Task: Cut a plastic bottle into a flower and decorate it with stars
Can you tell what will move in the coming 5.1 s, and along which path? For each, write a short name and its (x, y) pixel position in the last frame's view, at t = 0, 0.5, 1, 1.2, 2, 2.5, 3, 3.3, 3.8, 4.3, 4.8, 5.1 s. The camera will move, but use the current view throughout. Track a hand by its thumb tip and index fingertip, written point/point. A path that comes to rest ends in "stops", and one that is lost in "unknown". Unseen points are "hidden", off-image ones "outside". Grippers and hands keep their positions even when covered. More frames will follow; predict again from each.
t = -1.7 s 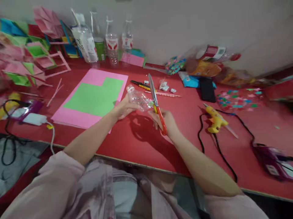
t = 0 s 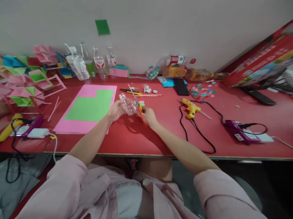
clear plastic bottle top: (129, 105) (131, 106) (134, 103) (136, 106) (131, 104) (134, 104) (139, 96) (135, 98) (134, 100) (133, 101) (113, 87) (113, 87)
red and yellow handled scissors: (139, 106) (140, 108) (144, 106) (135, 115) (144, 101) (149, 98) (154, 97) (151, 98) (147, 101) (144, 102) (143, 112) (141, 112)
right hand: (135, 110)/(141, 113) (137, 111)/(144, 114) (146, 105)/(151, 109) (139, 112)/(142, 116) (138, 108)/(140, 109) (141, 105)/(143, 106) (143, 102)/(145, 103) (140, 103)/(143, 105) (139, 106)/(142, 106) (138, 108)/(140, 108) (137, 117)/(147, 119) (137, 117)/(144, 121)

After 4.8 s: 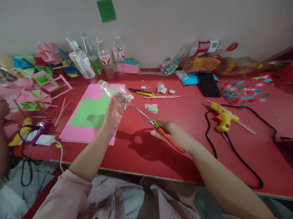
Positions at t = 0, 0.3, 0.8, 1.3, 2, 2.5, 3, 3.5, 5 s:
clear plastic bottle top: (117, 94) (118, 94) (117, 92) (120, 94) (120, 93) (119, 93) (120, 93) (124, 95) (118, 98)
red and yellow handled scissors: (155, 125) (153, 125) (147, 121) (150, 127) (151, 128) (152, 127) (151, 127) (152, 126) (149, 127)
left hand: (114, 94)/(122, 94) (115, 93)/(121, 92) (123, 102)/(117, 85) (127, 104)/(119, 86) (127, 105)/(120, 85) (126, 105)/(118, 85) (128, 107)/(120, 86) (117, 97)/(123, 89) (115, 103)/(112, 86)
right hand: (148, 133)/(161, 133) (148, 134)/(157, 137) (141, 131)/(152, 134) (143, 133)/(156, 138) (143, 135)/(157, 138) (143, 135)/(158, 138) (144, 136)/(156, 138) (144, 133)/(157, 135) (144, 136)/(155, 139)

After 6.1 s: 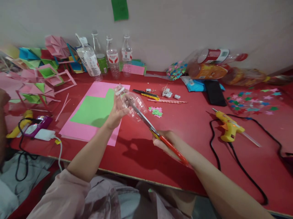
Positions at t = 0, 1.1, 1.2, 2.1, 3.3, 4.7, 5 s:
clear plastic bottle top: (130, 103) (132, 105) (132, 105) (134, 105) (138, 109) (121, 97) (123, 98)
left hand: (129, 111)/(127, 91) (131, 111)/(129, 92) (130, 111)/(129, 92) (134, 112)/(131, 94) (139, 118)/(136, 93) (116, 95)/(117, 88) (120, 97)/(119, 88)

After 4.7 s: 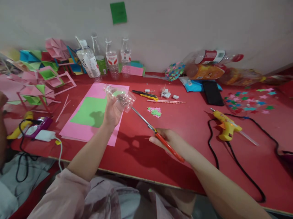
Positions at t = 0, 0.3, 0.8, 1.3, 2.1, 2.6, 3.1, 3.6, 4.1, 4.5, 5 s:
clear plastic bottle top: (120, 98) (123, 98) (124, 99) (125, 98) (128, 100) (131, 102) (133, 105) (133, 104) (136, 106) (136, 106) (138, 108)
left hand: (116, 95)/(117, 89) (120, 98)/(118, 89) (121, 99)/(120, 87) (123, 102)/(120, 87) (128, 106)/(124, 93) (130, 109)/(127, 95) (134, 112)/(130, 97) (134, 111)/(129, 96) (138, 114)/(134, 95) (138, 114)/(133, 96) (141, 117)/(135, 95)
right hand: (146, 139)/(161, 142) (147, 139)/(160, 142) (147, 137)/(160, 142) (148, 138)/(160, 143) (147, 138)/(158, 145) (147, 137)/(160, 144) (147, 136)/(156, 145) (145, 137)/(160, 145) (147, 135)/(157, 145) (147, 134)/(159, 144) (147, 132)/(157, 143)

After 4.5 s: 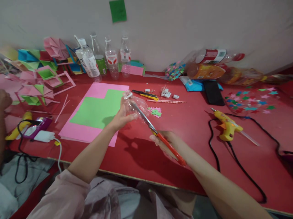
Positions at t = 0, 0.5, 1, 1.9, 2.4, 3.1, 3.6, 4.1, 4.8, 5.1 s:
clear plastic bottle top: (136, 106) (137, 109) (138, 109) (131, 104) (121, 98) (124, 99) (125, 98) (125, 98) (126, 98) (127, 99)
left hand: (138, 115)/(133, 96) (141, 117)/(135, 95) (141, 117)/(136, 95) (130, 105)/(129, 95) (120, 100)/(118, 88) (126, 104)/(119, 93) (126, 104)/(119, 91) (126, 105)/(119, 92) (128, 107)/(122, 93) (128, 106)/(123, 94)
right hand: (147, 135)/(160, 145) (148, 133)/(157, 143) (148, 134)/(158, 144) (149, 135)/(155, 145) (149, 136)/(163, 139) stops

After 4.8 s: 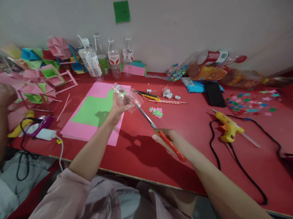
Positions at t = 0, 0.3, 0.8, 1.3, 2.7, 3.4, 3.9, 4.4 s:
clear plastic bottle top: (128, 98) (130, 99) (126, 98) (126, 100) (130, 103) (134, 105) (136, 107) (136, 108)
red and yellow handled scissors: (157, 129) (157, 130) (154, 130) (150, 132) (152, 131) stops
left hand: (130, 106)/(124, 92) (130, 106)/(126, 93) (119, 93)/(123, 93) (117, 94)/(122, 96) (121, 98)/(127, 99) (126, 101)/(130, 101) (130, 106)/(131, 100) (131, 107)/(131, 98)
right hand: (149, 136)/(164, 140) (150, 137)/(165, 141) (148, 137)/(162, 141) (144, 138)/(155, 143) (143, 136)/(158, 142) (145, 134)/(158, 142) stops

